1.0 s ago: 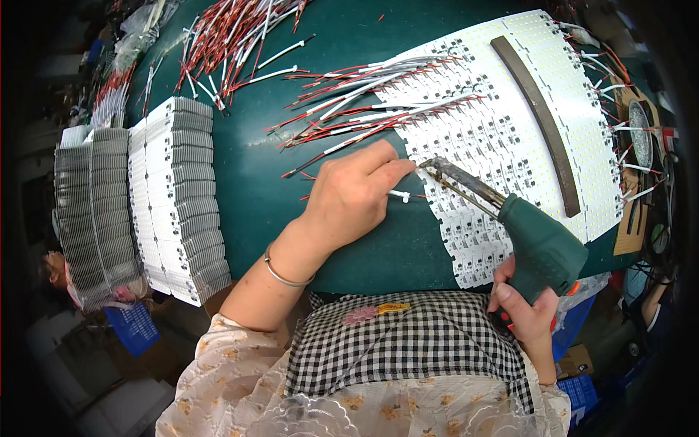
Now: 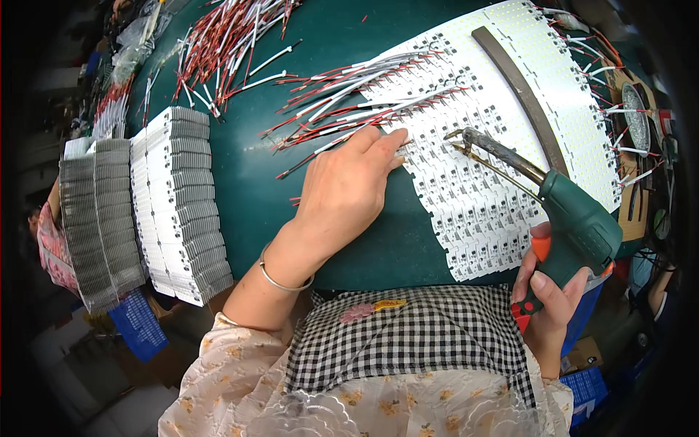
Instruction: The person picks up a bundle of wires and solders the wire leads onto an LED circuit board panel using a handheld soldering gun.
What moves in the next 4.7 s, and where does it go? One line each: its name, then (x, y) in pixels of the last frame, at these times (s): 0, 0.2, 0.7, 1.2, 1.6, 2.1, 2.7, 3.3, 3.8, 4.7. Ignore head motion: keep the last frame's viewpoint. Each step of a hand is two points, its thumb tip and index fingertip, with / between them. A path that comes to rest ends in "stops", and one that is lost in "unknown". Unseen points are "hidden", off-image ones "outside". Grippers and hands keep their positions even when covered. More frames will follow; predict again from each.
green soldering gun: (571, 219) (563, 215) (553, 210) (542, 205) (532, 206) (562, 210) (543, 223) (539, 225) (591, 216) (620, 218)
red wire lead with white sleeve: (352, 174) (355, 174) (353, 175) (353, 175) (353, 176) (351, 174) (355, 175) (358, 175) (349, 168) (335, 201)
left hand: (391, 165)/(402, 138) (383, 159)/(403, 131) (380, 160)/(402, 150) stops
right hand: (534, 275)/(538, 227) (529, 274)/(537, 222) (517, 272)/(529, 219) (510, 264)/(519, 217) (500, 263)/(508, 223) (522, 272)/(527, 223) (509, 277)/(517, 232) (503, 277)/(514, 239) (559, 270)/(562, 213) (586, 258)/(592, 205)

